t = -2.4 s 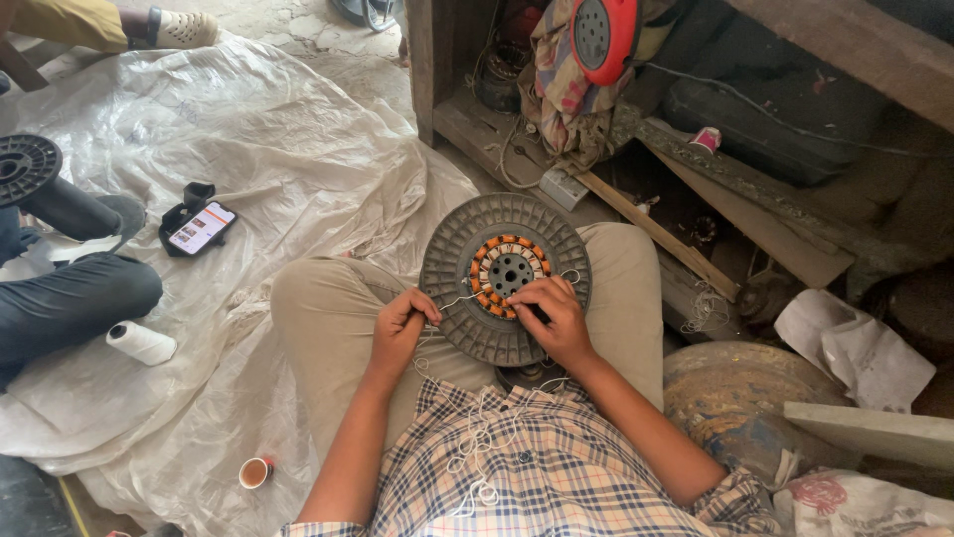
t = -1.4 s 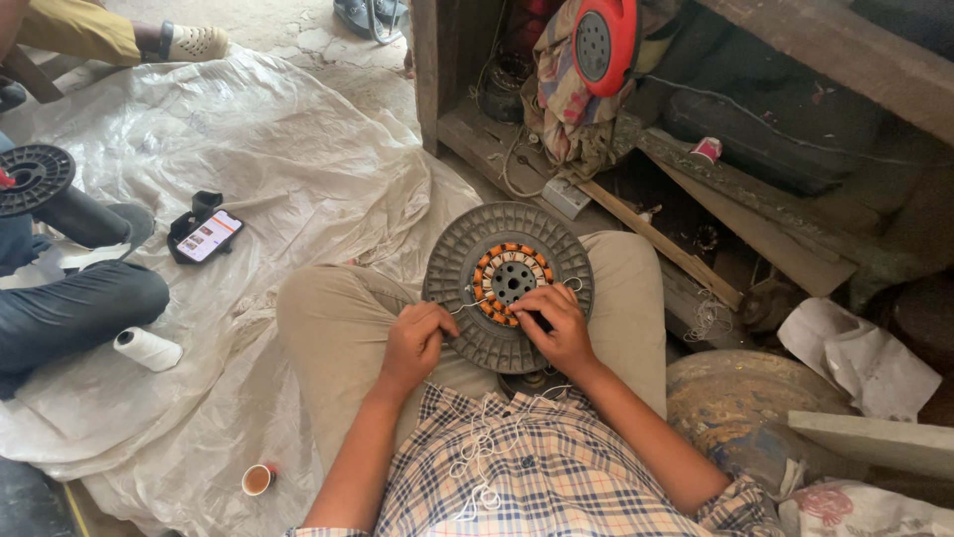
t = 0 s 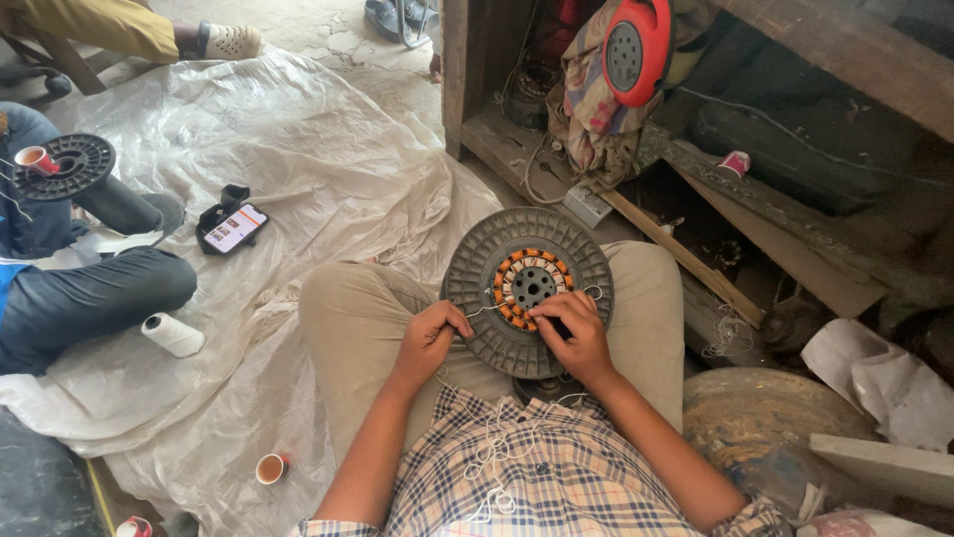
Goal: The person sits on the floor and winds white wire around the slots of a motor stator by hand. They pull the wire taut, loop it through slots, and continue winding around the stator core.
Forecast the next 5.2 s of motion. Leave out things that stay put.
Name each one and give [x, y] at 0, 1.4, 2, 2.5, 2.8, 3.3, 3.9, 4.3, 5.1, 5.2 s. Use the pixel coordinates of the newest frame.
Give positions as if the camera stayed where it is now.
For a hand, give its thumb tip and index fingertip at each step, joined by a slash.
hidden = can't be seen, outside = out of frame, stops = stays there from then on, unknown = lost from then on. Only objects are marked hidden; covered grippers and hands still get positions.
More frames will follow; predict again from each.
white winding wire: [480, 310] [481, 310] [481, 310] [479, 311] [480, 310] [481, 309] [480, 310] [481, 309] [485, 309] [496, 428]
left hand: [447, 328]/[461, 330] [448, 328]/[461, 331] [449, 327]/[461, 330] [448, 326]/[460, 329] [450, 326]/[462, 329] [448, 326]/[461, 329] [448, 326]/[461, 329] [450, 325]/[462, 329] [476, 329]/[476, 289] [504, 329]/[504, 298]
right hand: [539, 319]/[536, 315] [539, 319]/[537, 315] [539, 319]/[537, 315] [538, 318]/[537, 313] [539, 317]/[537, 313] [538, 318]/[536, 313] [538, 318]/[536, 313] [538, 318]/[537, 313] [536, 319]/[538, 291] [533, 321]/[532, 304]

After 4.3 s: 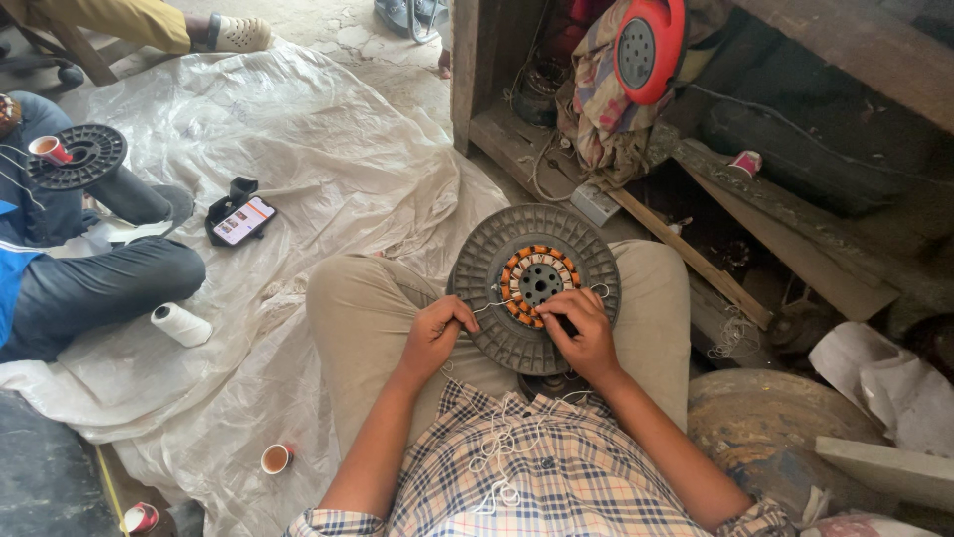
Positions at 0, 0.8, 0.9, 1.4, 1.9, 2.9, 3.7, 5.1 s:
white winding wire: [487, 306] [491, 306] [501, 425] stops
left hand: [456, 321]/[467, 326] [481, 326]/[482, 286] [510, 327]/[510, 295] [533, 317]/[529, 290] [518, 297]/[515, 277] [516, 285]/[510, 279] [503, 281]/[503, 276] [525, 314]/[517, 288]
right hand: [544, 316]/[543, 311] [542, 316]/[545, 289] [539, 319]/[538, 302] [545, 314]/[547, 288] [528, 293]/[529, 282] [524, 284]/[527, 277] [527, 306]/[530, 299] [530, 297]/[532, 291]

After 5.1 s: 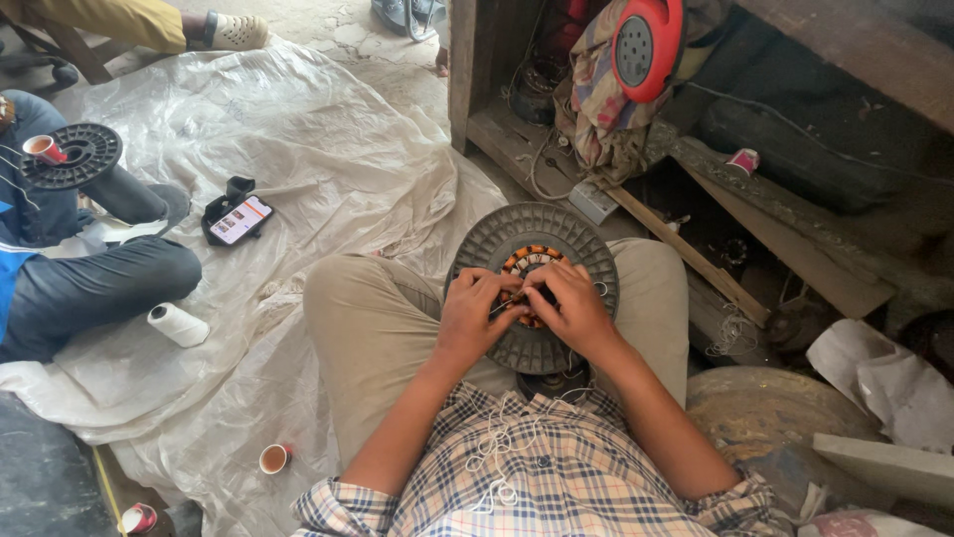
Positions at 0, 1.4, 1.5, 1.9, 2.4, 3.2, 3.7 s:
white winding wire: [499, 419] [515, 336] [512, 326] [488, 287] [526, 295] [442, 353] [448, 286]
left hand: [524, 309]/[516, 283] [462, 263]/[477, 264] [422, 251]/[436, 250] [355, 261]/[364, 252] [380, 255]/[366, 241] [325, 364]/[373, 330] [156, 299]/[204, 267]
right hand: [530, 292]/[531, 286] [532, 292]/[534, 285] [554, 277]/[551, 270] [570, 315]/[581, 314] [614, 276]/[596, 281] [523, 321]/[518, 295] [688, 276]/[674, 259]

